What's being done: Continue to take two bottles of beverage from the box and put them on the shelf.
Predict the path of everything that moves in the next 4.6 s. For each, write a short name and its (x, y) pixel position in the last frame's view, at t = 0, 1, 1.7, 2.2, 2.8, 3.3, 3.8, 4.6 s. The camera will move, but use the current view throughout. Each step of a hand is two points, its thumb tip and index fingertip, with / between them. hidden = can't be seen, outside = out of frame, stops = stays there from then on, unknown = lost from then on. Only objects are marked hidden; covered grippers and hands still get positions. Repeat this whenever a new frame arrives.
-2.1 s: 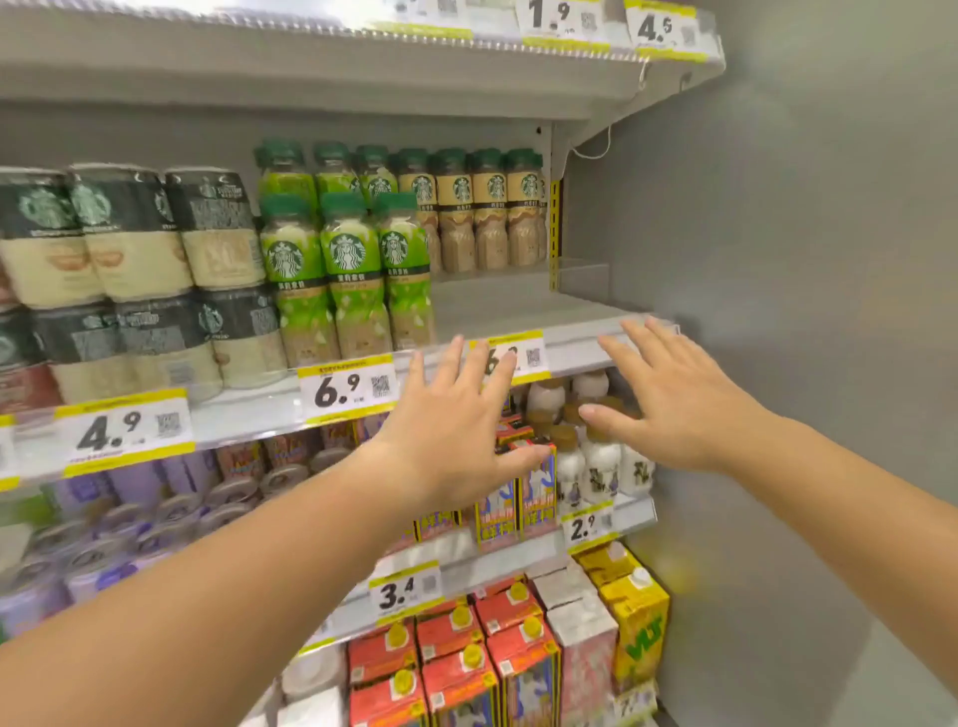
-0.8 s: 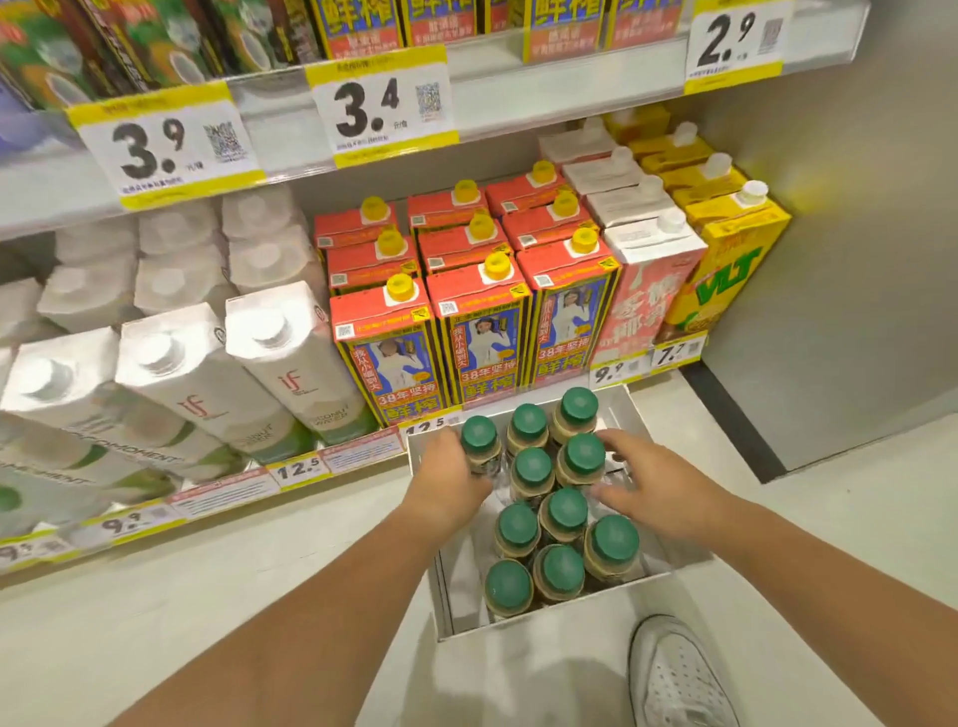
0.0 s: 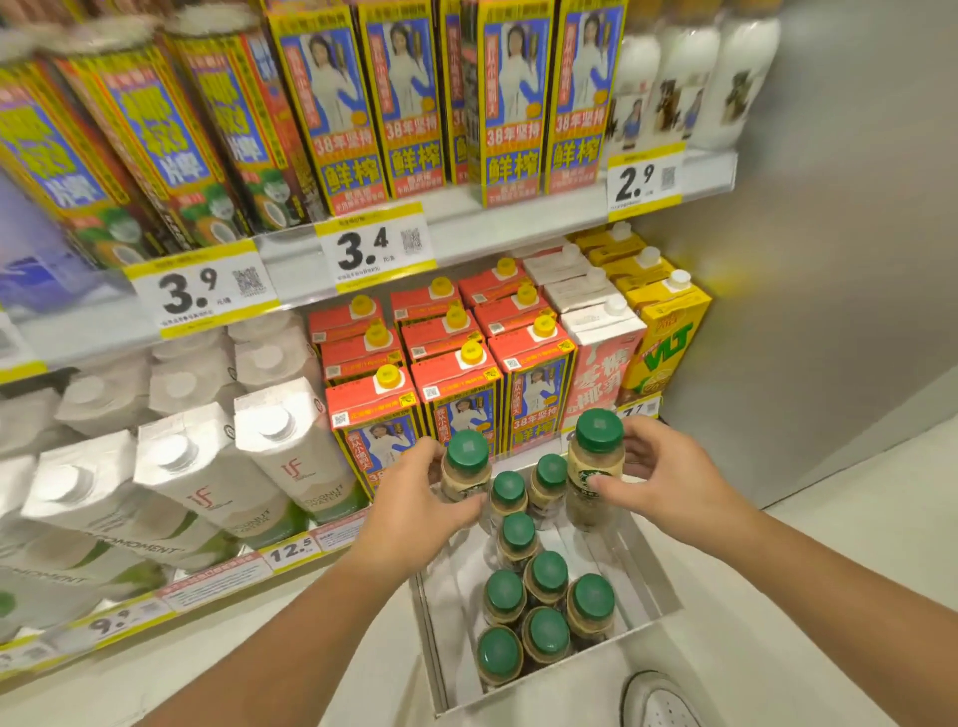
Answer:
beige Starbucks coffee bottle with green cap: (465, 480) hidden outside outside outside outside outside outside
beige Starbucks coffee bottle with green cap: (593, 469) hidden outside outside outside outside outside outside

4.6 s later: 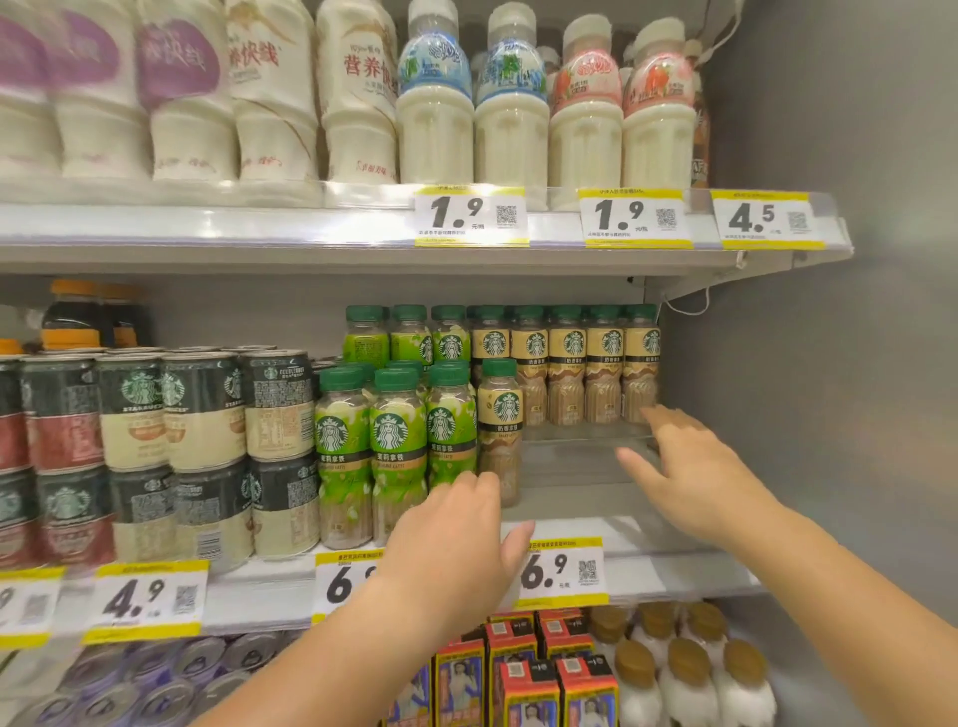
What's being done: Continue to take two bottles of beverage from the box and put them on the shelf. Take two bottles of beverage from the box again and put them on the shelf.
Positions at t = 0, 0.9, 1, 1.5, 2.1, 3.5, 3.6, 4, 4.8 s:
beige Starbucks coffee bottle with green cap: hidden outside outside outside outside outside (555, 563) (534, 431) (523, 445)
beige Starbucks coffee bottle with green cap: hidden outside outside outside outside outside (727, 581) (624, 439) (601, 446)
left hand: (532, 515)/(497, 495) outside outside outside outside outside/(587, 679) (610, 585)/(582, 528) (588, 405)/(550, 390) (575, 484)/(546, 472)
right hand: (621, 447)/(645, 405) outside outside outside outside outside/(716, 671) (715, 610)/(725, 533) (632, 436)/(636, 393) (623, 494)/(633, 460)

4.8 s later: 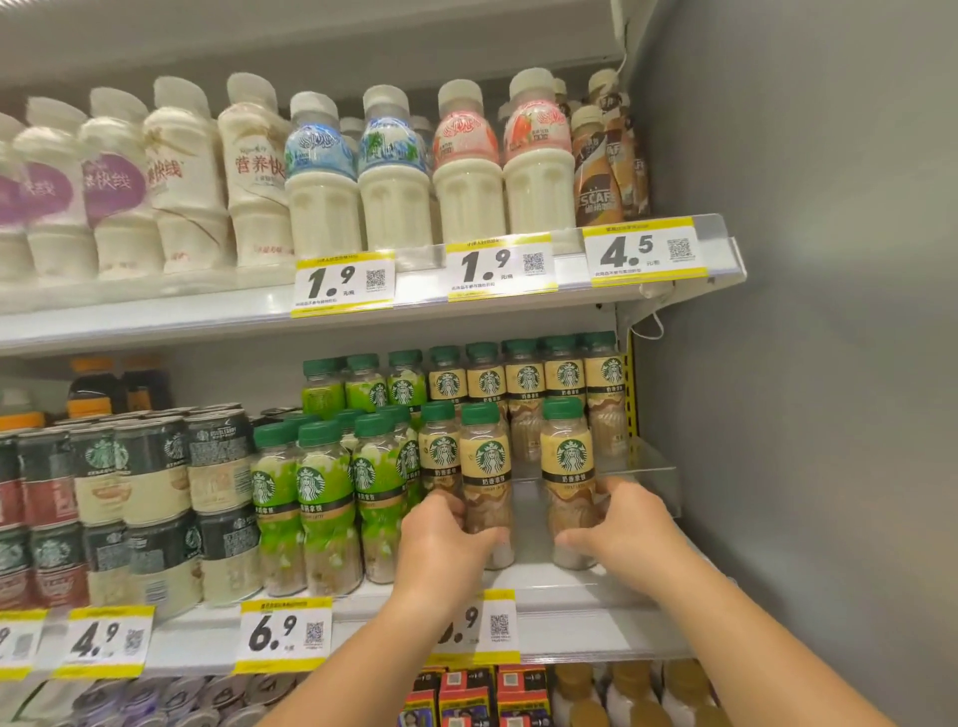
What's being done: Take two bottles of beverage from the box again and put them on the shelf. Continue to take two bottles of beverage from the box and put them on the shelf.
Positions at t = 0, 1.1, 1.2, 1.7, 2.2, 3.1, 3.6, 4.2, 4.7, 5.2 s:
beige Starbucks coffee bottle with green cap: (486, 484) (501, 468) stops
beige Starbucks coffee bottle with green cap: (569, 483) (548, 467) (548, 468) (547, 451) stops
beige Starbucks coffee bottle with green cap: outside outside outside outside outside outside outside outside outside (544, 461)
beige Starbucks coffee bottle with green cap: outside outside outside outside outside outside outside outside outside (628, 475)
left hand: (504, 530)/(471, 518) (497, 516)/(467, 509) (497, 522)/(466, 515) (481, 590)/(464, 529) outside outside outside outside outside/(400, 709) (571, 460)/(540, 427)
right hand: (555, 541)/(576, 502) (522, 520)/(548, 484) (522, 518)/(549, 483) (533, 569)/(578, 495) outside outside outside outside outside (603, 474)/(623, 449)

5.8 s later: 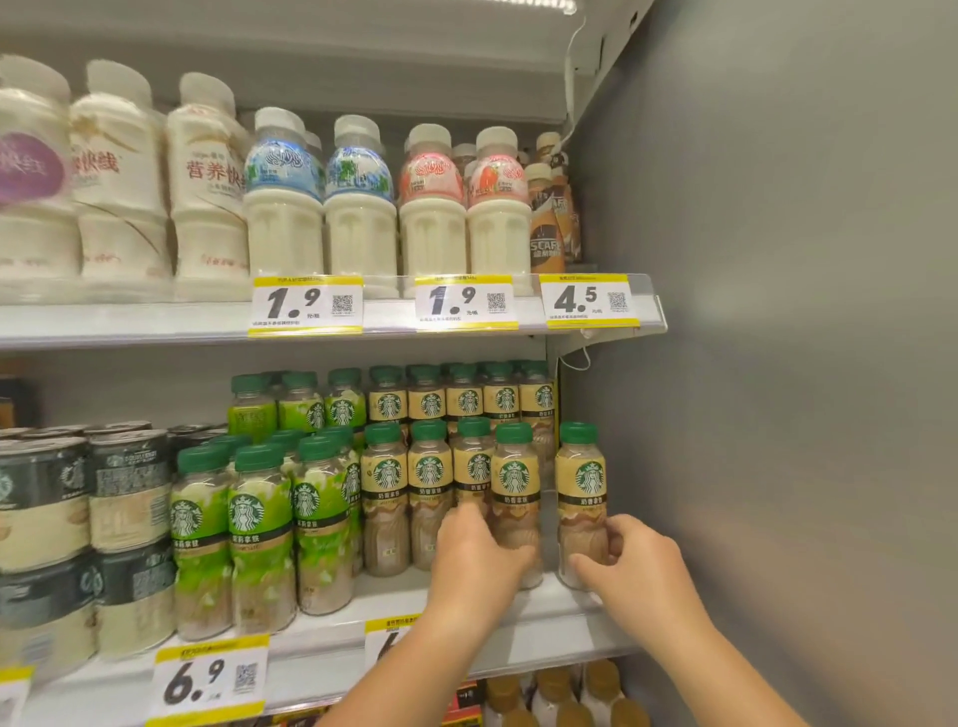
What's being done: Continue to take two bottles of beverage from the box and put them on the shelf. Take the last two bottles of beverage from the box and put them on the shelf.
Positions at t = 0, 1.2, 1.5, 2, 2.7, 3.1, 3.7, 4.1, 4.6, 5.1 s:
beige Starbucks coffee bottle with green cap: (515, 504) (519, 485) (518, 475) stops
beige Starbucks coffee bottle with green cap: (581, 504) (561, 483) stops
beige Starbucks coffee bottle with green cap: outside outside outside outside outside outside outside outside outside (346, 691)
beige Starbucks coffee bottle with green cap: outside outside outside outside outside outside outside outside outside (507, 708)
left hand: (538, 546)/(502, 524) (531, 529)/(500, 530) (496, 539)/(474, 528) outside/(361, 694) outside outside outside outside outside (383, 634)/(368, 602)
right hand: (574, 560)/(589, 545) (554, 524)/(577, 500) (564, 519)/(586, 490) outside/(581, 654) outside outside outside outside outside outside/(484, 650)

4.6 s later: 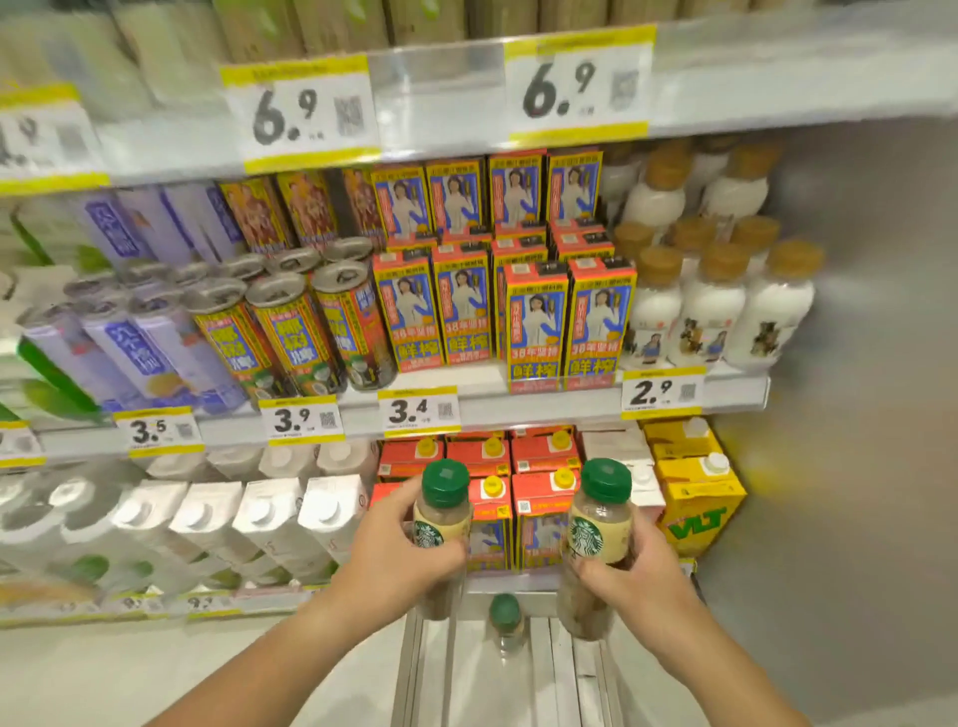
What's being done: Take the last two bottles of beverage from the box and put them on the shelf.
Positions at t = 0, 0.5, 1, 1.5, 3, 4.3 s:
beige Starbucks coffee bottle with green cap: (440, 540) outside outside outside outside outside
beige Starbucks coffee bottle with green cap: (596, 549) outside outside outside hidden hidden
left hand: (460, 545)/(469, 516) outside outside outside outside (498, 670)/(477, 608)
right hand: (574, 568)/(575, 523) (808, 47)/(731, 17) outside outside outside outside/(527, 680)

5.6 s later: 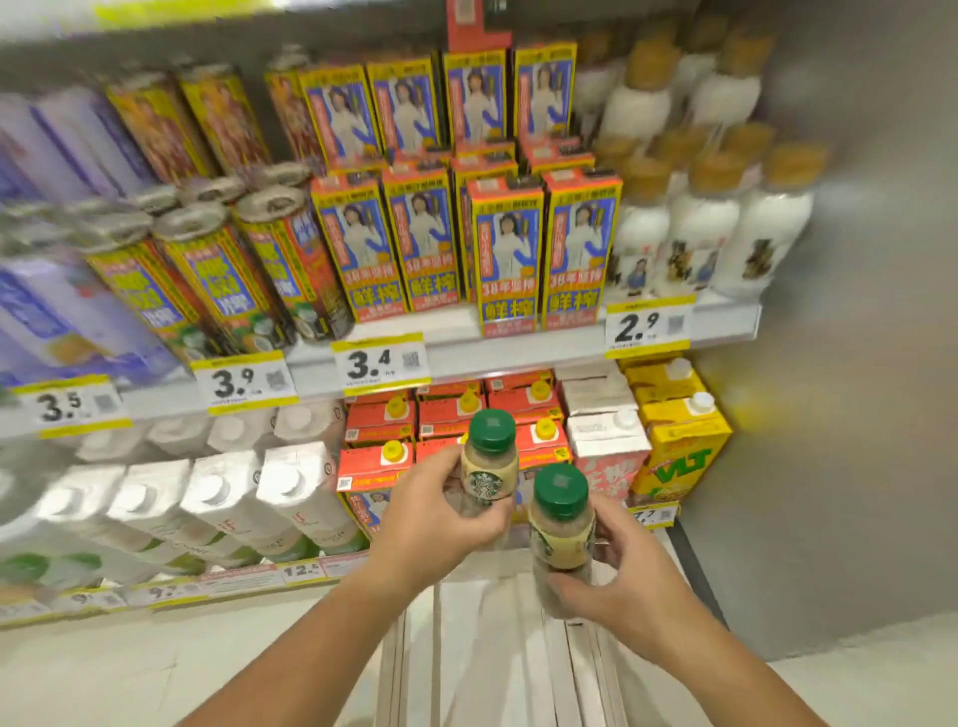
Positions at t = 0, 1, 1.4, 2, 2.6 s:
beige Starbucks coffee bottle with green cap: (488, 472) hidden outside outside outside
beige Starbucks coffee bottle with green cap: (561, 540) outside outside outside outside
right hand: (551, 581)/(547, 510) outside outside outside outside

